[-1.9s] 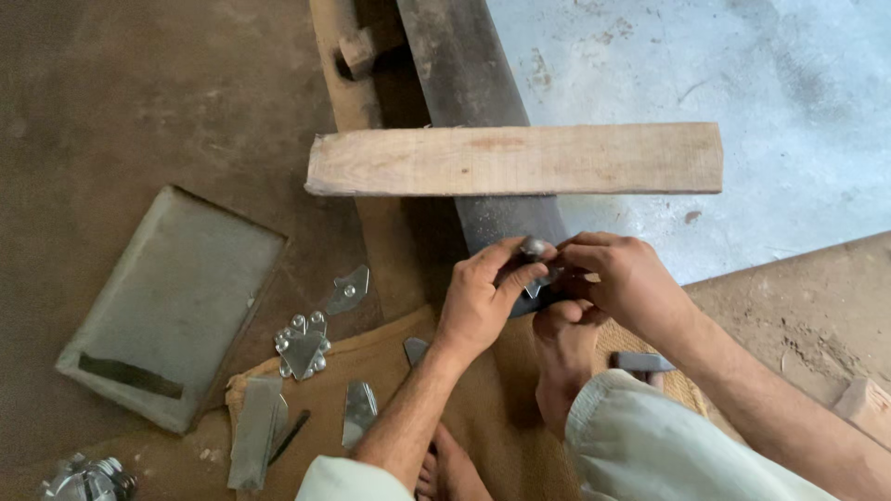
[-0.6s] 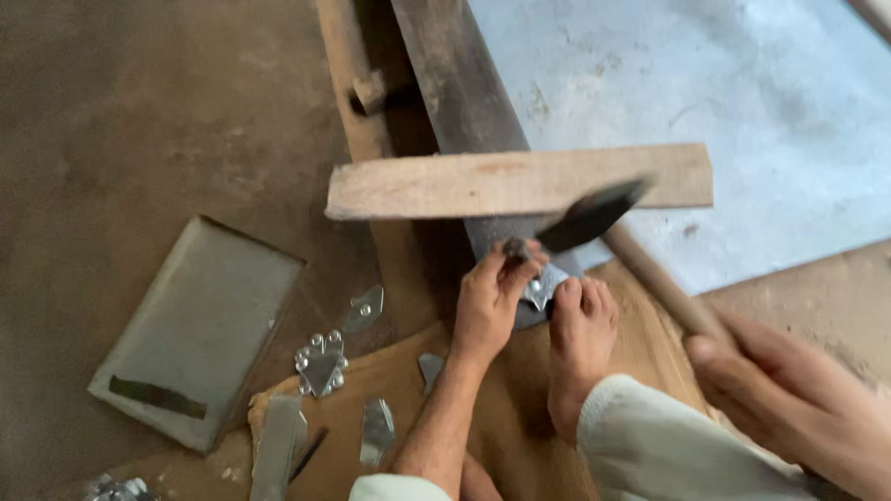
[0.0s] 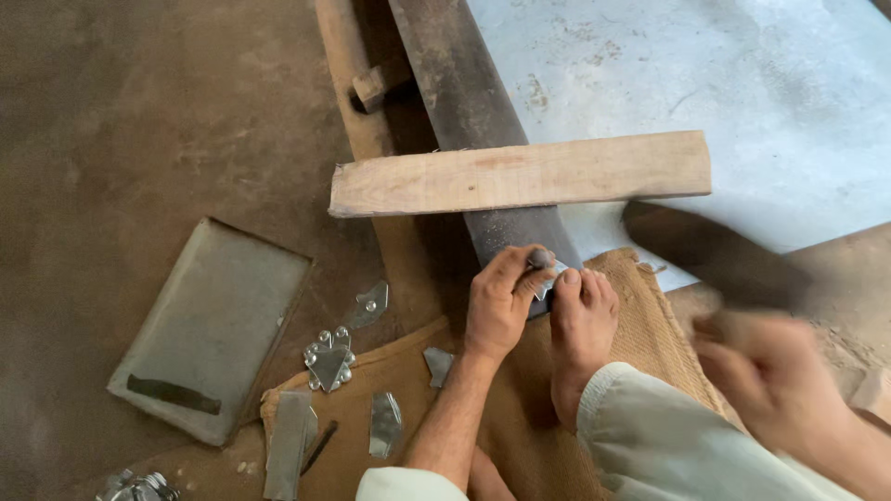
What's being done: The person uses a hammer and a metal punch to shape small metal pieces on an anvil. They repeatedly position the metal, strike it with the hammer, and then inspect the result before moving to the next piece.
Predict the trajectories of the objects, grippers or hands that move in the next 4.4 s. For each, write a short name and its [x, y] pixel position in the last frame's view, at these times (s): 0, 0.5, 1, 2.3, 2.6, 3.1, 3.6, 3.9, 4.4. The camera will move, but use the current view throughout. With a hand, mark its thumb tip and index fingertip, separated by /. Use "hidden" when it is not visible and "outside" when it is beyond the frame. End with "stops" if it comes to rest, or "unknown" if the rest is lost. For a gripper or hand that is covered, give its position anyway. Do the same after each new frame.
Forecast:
hammer with wooden handle: [731, 285] [621, 274] [692, 292] [644, 282] [628, 289] [689, 305] [649, 300] [700, 270] [588, 280]
dark steel punch: [539, 263] [526, 268] [517, 262] [520, 269] [529, 287] [507, 288] [512, 248] [513, 255] [463, 280]
pointed sheet-metal cutout: [550, 281] [550, 281] [550, 281] [550, 281] [550, 281] [545, 268] [531, 273] [531, 273] [518, 273]
left hand: [550, 270]/[541, 254] [542, 274]/[535, 265] [535, 269]/[530, 260] [540, 278]/[534, 263] [545, 295]/[536, 281] [526, 283]/[521, 266] [523, 255]/[525, 242] [526, 263]/[524, 248] [493, 268]/[466, 274]
right hand: [696, 342]/[696, 339] [681, 360]/[700, 380] [709, 364]/[681, 363] [658, 361]/[676, 395] [674, 360]/[700, 404] [703, 386]/[712, 430] [695, 385]/[694, 344] [687, 344]/[678, 281] [627, 339]/[620, 294]

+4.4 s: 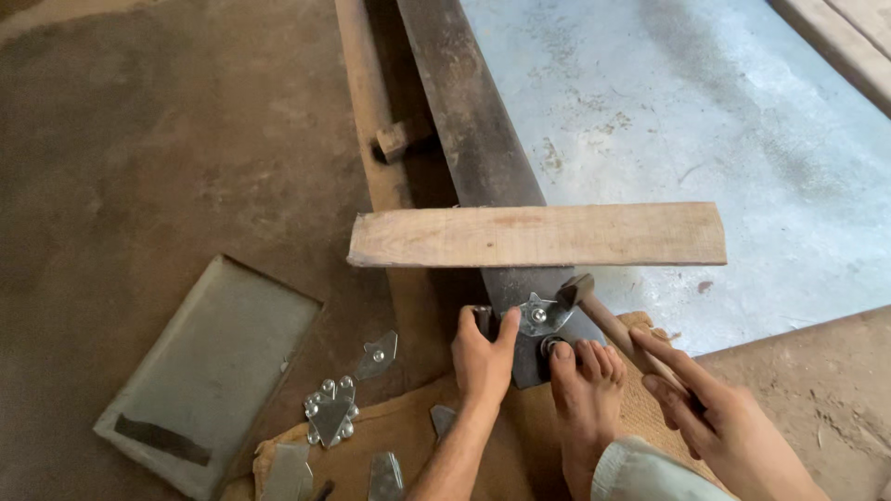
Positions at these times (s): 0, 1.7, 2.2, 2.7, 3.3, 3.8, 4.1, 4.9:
dark steel punch: [483, 320] hidden hidden hidden [417, 373] [413, 365] [428, 372] [434, 364]
pointed sheet-metal cutout: [540, 316] hidden hidden hidden [375, 335] stops
pointed sheet-metal cutout: hidden hidden hidden hidden [469, 391] [483, 362] [483, 360] [493, 377]
pointed sheet-metal cutout: [443, 420] hidden hidden hidden [441, 389] [441, 381] [436, 403] hidden

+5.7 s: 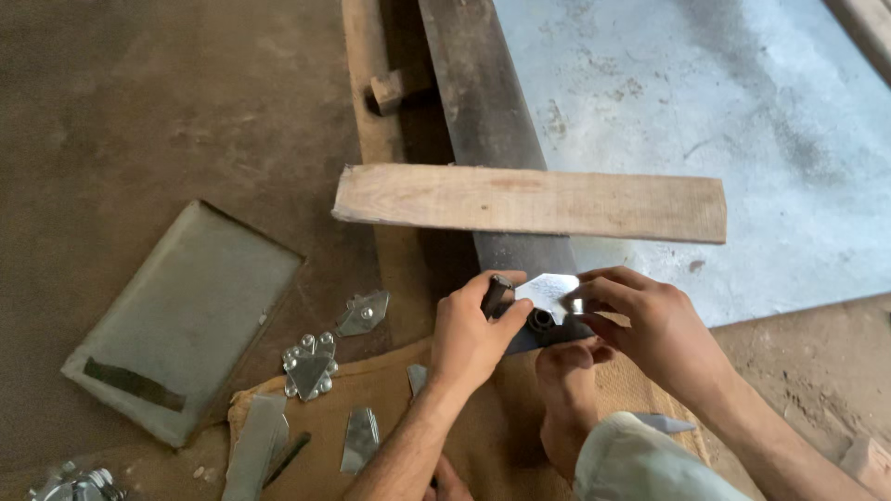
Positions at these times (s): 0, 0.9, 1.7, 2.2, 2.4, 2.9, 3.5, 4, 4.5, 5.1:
hammer with wooden handle: [660, 423] [660, 423] [660, 423] [681, 418] [838, 366] [807, 247] [658, 287] [784, 269] [625, 343] [804, 302]
dark steel punch: [497, 295] [492, 322] [547, 306] [536, 299] [543, 304] [534, 309] [539, 309] [519, 300] [543, 335] [519, 307]
pointed sheet-metal cutout: [546, 295] [534, 317] [544, 345] stops
left hand: [529, 303]/[521, 276] [523, 330]/[507, 291] [563, 318]/[559, 297] [556, 317]/[556, 299] [558, 318]/[556, 299] [550, 324]/[545, 307] [550, 322]/[543, 304] [540, 316]/[538, 303] [547, 333]/[544, 316] [540, 323]/[537, 305]
right hand: [585, 321]/[571, 290] [578, 333]/[561, 316] [632, 347]/[641, 317] [573, 309]/[576, 310] [579, 322]/[572, 323] [586, 311]/[576, 337] [553, 324]/[557, 332] [579, 325]/[574, 344] [583, 328]/[585, 348] [572, 329]/[566, 343]

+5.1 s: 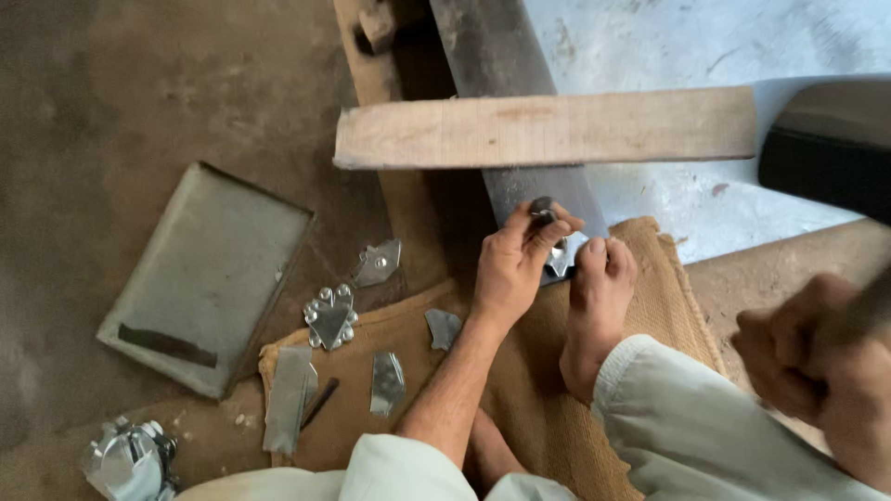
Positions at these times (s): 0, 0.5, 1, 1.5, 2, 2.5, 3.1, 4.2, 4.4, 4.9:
hammer with wooden handle: [842, 181] [642, 249] [724, 221] [685, 258] [735, 190] [632, 215] [583, 209] [678, 337] stops
dark steel punch: [543, 216] [560, 244] [531, 209] [517, 218] [539, 189] [490, 180] [478, 227] hidden hidden [451, 324]
pointed sheet-metal cutout: [564, 255] [564, 255] [564, 255] [550, 212] [555, 207] [555, 207] [540, 217] [376, 257] stops
pointed sheet-metal cutout: [443, 328] [443, 328] [443, 328] [443, 328] [443, 328] [443, 328] [443, 328] [443, 328] [441, 333] [475, 354]
left hand: [566, 229]/[561, 213] [578, 237]/[568, 216] [552, 210]/[547, 204] [531, 227]/[520, 203] [557, 194]/[555, 186] [511, 185]/[511, 182] [513, 220]/[491, 225] [444, 330]/[413, 306] [467, 355]/[424, 313] [479, 347]/[460, 333]
right hand: [596, 237]/[590, 253] [580, 254]/[579, 235] [729, 322]/[733, 349] [698, 340]/[704, 346] [787, 304]/[787, 239] [674, 282]/[669, 228] [615, 270]/[613, 218] [490, 350]/[464, 358] [451, 370]/[427, 388] [523, 269]/[503, 268]

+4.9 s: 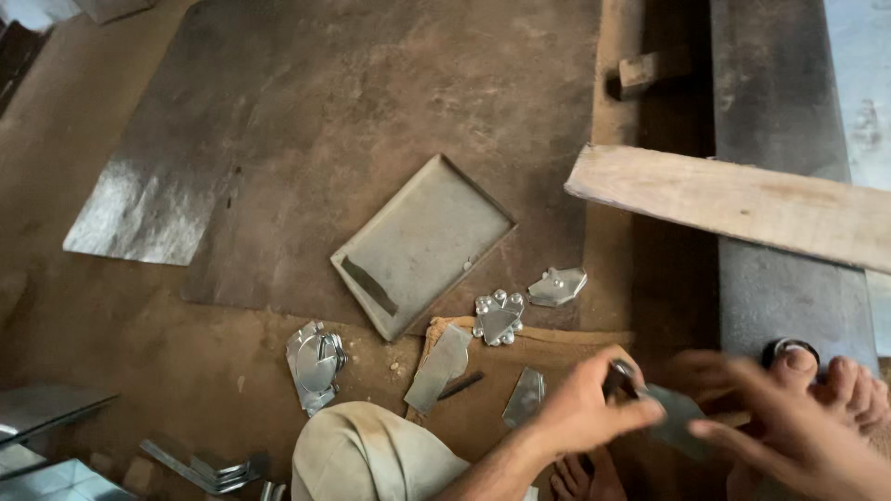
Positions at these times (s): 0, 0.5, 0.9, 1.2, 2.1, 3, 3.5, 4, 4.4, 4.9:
dark steel punch: [621, 379] [449, 279] [450, 213] [579, 327] [666, 327] [753, 306] [727, 302] [740, 316] [724, 331] [715, 278]
pointed sheet-metal cutout: [674, 417] [636, 396] [642, 383] [649, 353] [754, 320] outside outside [856, 314] [805, 330] [796, 335]
shallow rectangular metal tray: [423, 248] [421, 234] [400, 202] [399, 213] stops
left hand: [646, 416]/[626, 392] [450, 283]/[440, 279] [454, 215]/[446, 209] [615, 344]/[625, 311] [725, 340]/[725, 319] [820, 332]/[791, 295] [783, 309]/[774, 305] [779, 335]/[778, 294] [754, 348]/[750, 315] [761, 267]/[746, 265]
right hand: [727, 359]/[695, 350] [691, 356]/[677, 350] [692, 364]/[683, 352] [692, 387]/[677, 352] [728, 404]/[709, 333] [879, 376]/[850, 293] [885, 364]/[887, 312] [868, 362]/[859, 339] [839, 374]/[821, 347] [834, 380]/[820, 348]

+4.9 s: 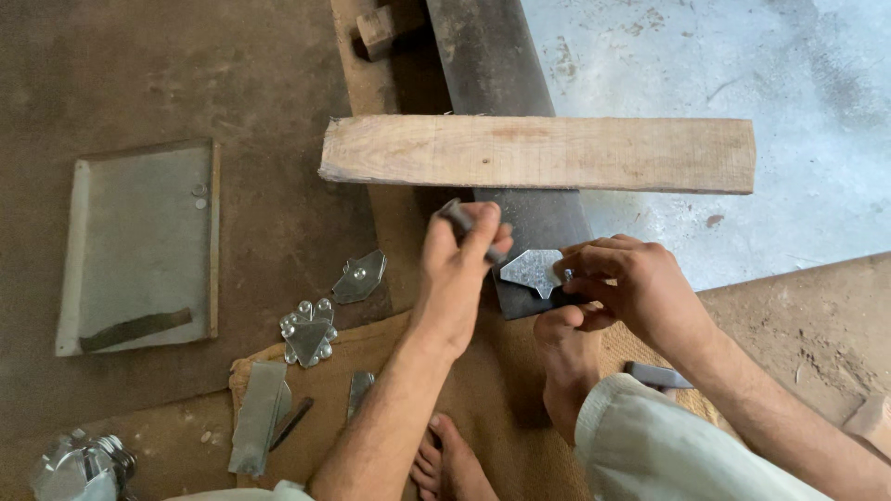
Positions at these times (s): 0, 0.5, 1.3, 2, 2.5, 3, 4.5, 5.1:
hammer with wooden handle: [657, 377] [657, 377] [868, 282] [619, 285] [786, 192] outside [677, 303] [640, 282]
dark steel punch: [471, 232] [551, 261] [540, 253] [531, 258] [521, 252] [531, 257] [479, 242] [467, 226]
pointed sheet-metal cutout: [535, 271] [558, 291] stops
left hand: [498, 213]/[494, 211] [565, 277]/[558, 251] [554, 268]/[555, 246] [551, 269]/[545, 251] [542, 264]/[538, 246] [548, 271]/[544, 250] [532, 248]/[516, 234] [499, 230]/[471, 215]
right hand: [580, 289]/[565, 266] [636, 290]/[640, 255] [578, 274]/[577, 278] [669, 358]/[672, 359] [570, 278]/[575, 279] [569, 285]/[570, 286] [720, 397]/[718, 416] [687, 377]/[677, 341]

